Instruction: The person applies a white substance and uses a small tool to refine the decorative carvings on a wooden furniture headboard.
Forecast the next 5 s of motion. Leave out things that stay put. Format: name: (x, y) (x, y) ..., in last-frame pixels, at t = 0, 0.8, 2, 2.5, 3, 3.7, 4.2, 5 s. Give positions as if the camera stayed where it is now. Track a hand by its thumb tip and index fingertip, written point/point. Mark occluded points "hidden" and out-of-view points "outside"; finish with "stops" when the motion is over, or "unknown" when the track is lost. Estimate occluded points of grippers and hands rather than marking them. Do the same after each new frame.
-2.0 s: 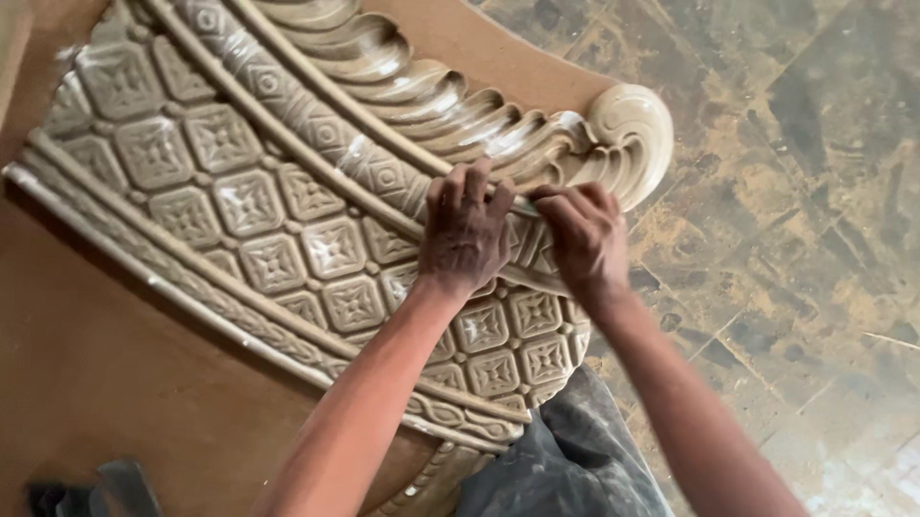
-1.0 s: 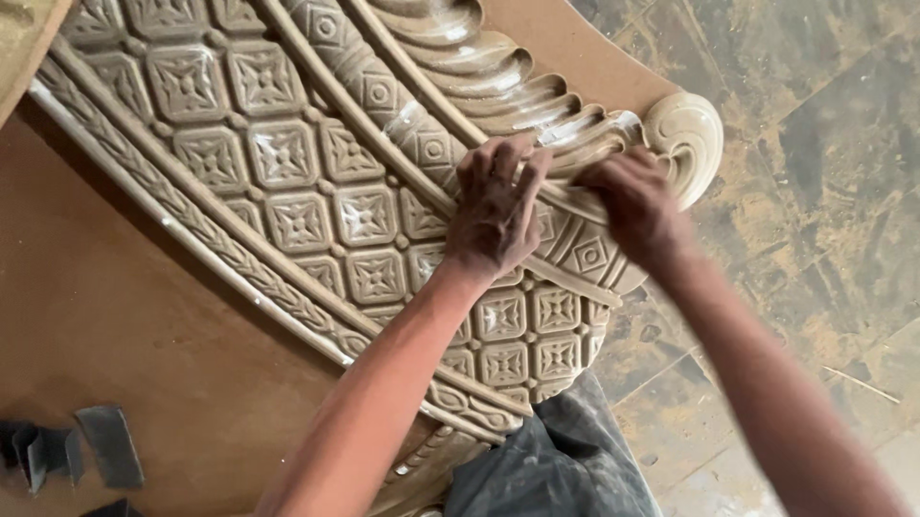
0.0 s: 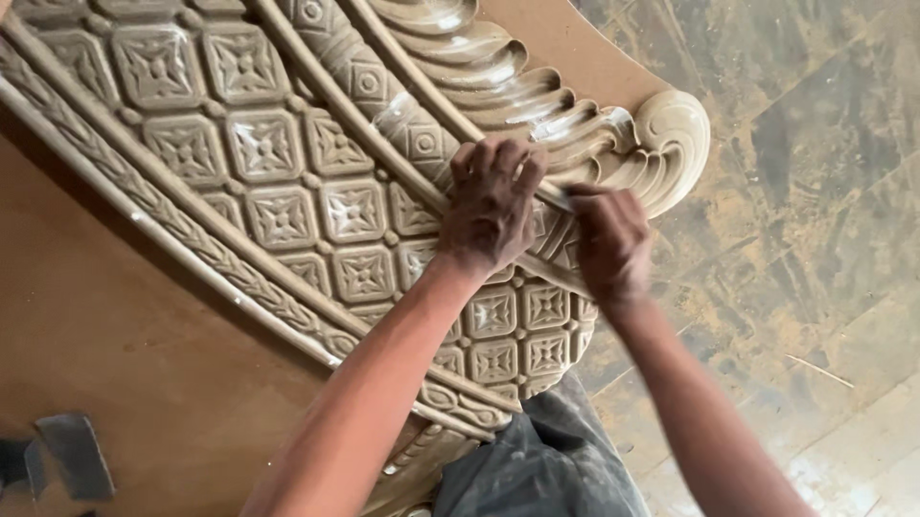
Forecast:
small folded dark sandpaper piece: (572, 195) (591, 171) (582, 197) (551, 187) (598, 171) (604, 158) (578, 192) (585, 170)
right hand: (568, 190)/(569, 201) (598, 164)/(591, 173) (588, 195)/(587, 200) (556, 191)/(559, 198) (607, 175)/(603, 183) (615, 170)/(609, 175) (582, 183)/(575, 198) (601, 159)/(584, 179)

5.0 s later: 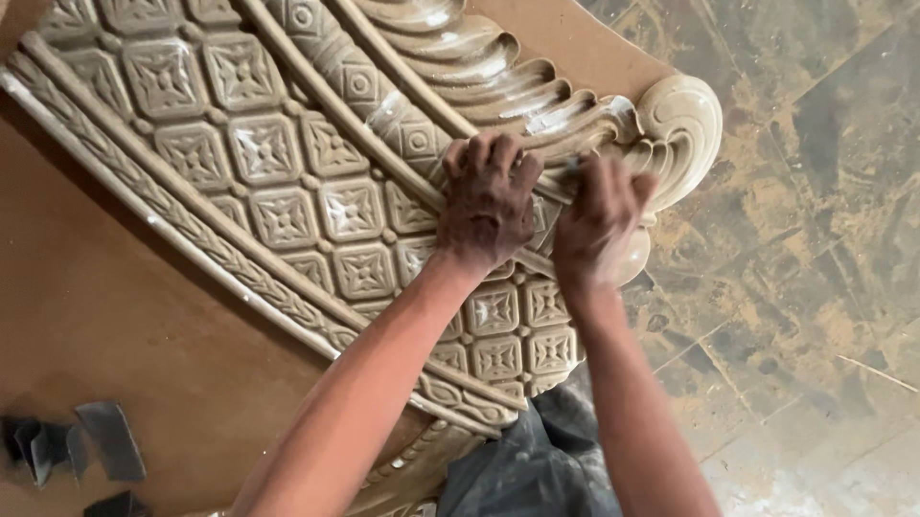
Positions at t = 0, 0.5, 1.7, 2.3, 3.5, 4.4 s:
small folded dark sandpaper piece: (574, 168) (584, 168) (722, 108) (683, 137) (544, 153) (547, 162)
left hand: (524, 199)/(532, 167) (523, 195)/(530, 172) (578, 223)/(600, 163) (556, 199)/(581, 129) (562, 150)/(554, 147) (568, 145)/(554, 153)
right hand: (589, 156)/(573, 177) (594, 171)/(587, 182) (717, 100)/(724, 99) (683, 152)/(678, 148) (722, 70)/(737, 62) (715, 79)/(735, 69)

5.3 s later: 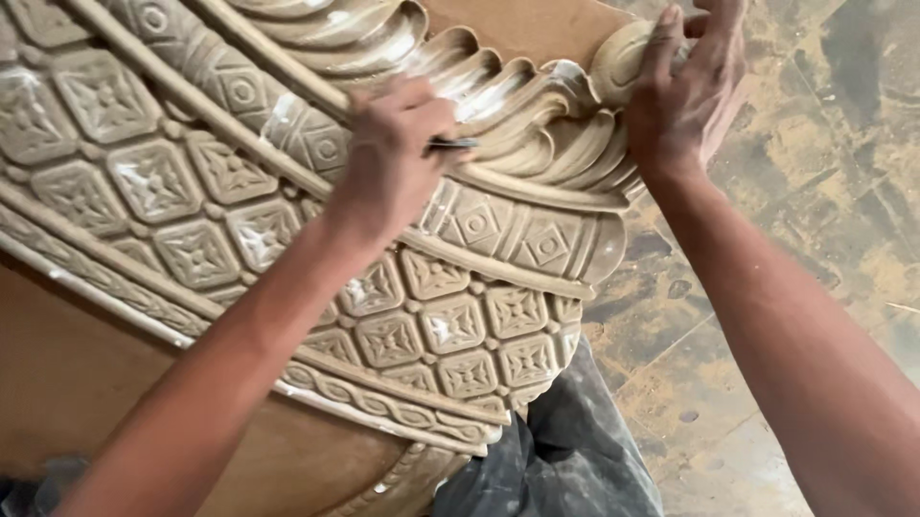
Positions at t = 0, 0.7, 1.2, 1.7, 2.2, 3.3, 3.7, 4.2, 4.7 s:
small folded dark sandpaper piece: (453, 144) (546, 101) (561, 114) (528, 129) (551, 100) (538, 125) (575, 132) (545, 122) (490, 157)
left hand: (488, 134)/(464, 134) (527, 73)/(539, 81) (514, 112)/(534, 116) (540, 117)/(530, 115) (557, 91)/(543, 97) (535, 97)/(523, 98) (571, 103)/(581, 118) (550, 119)/(531, 126) (512, 142)/(494, 151)
right hand: (675, 26)/outside (648, 29)/(674, 16) (675, 20)/(691, 29) (670, 43)/(688, 35) (675, 24)/(680, 41) (659, 46)/(675, 54) (655, 50)/(678, 55) (641, 57)/(657, 60) (650, 50)/(673, 54)

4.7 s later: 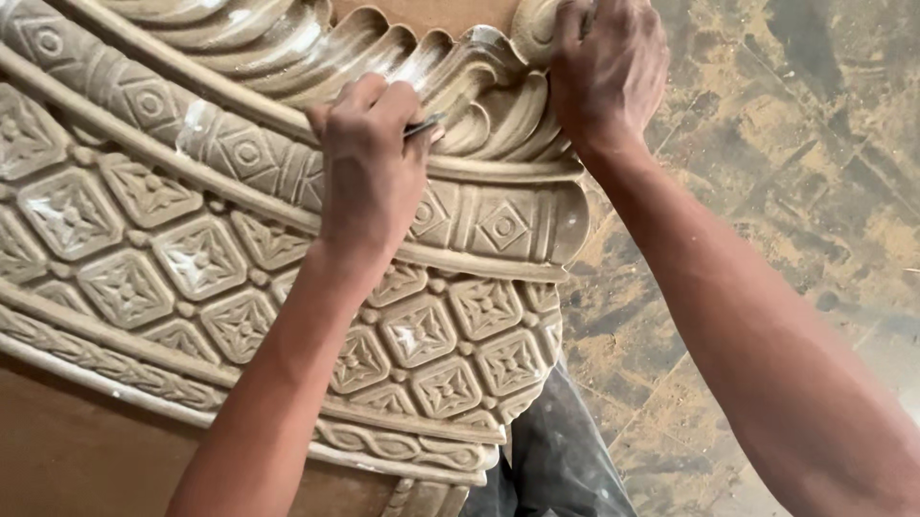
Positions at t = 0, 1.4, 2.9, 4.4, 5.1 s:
small folded dark sandpaper piece: (421, 126) (478, 75) (377, 80) (346, 92) (305, 81)
left hand: (443, 108)/(424, 118) (469, 65)/(464, 66) (404, 75)/(413, 81) (351, 87)/(343, 26) (318, 89)/(349, 77)
right hand: outside/(602, 3) outside outside outside outside

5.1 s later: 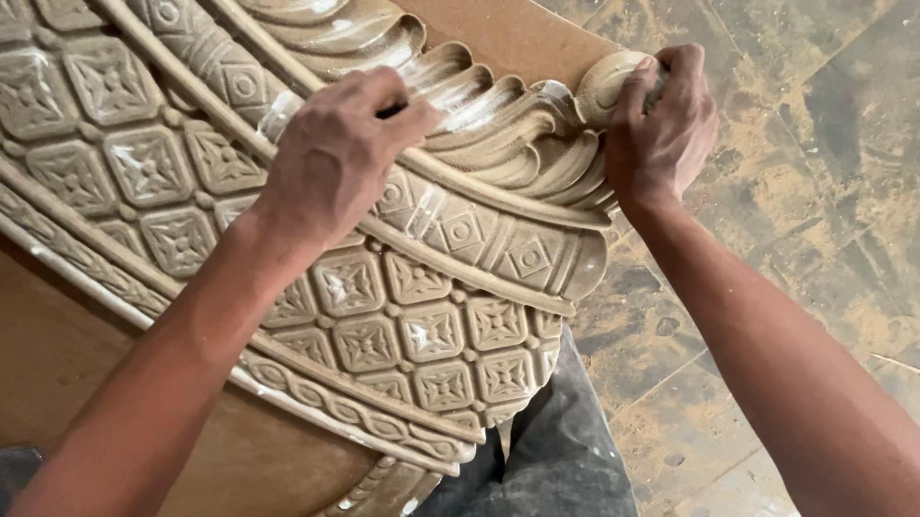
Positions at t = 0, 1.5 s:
small folded dark sandpaper piece: (391, 109) (421, 112)
left hand: (401, 118)/(429, 113) (461, 155)/(438, 157)

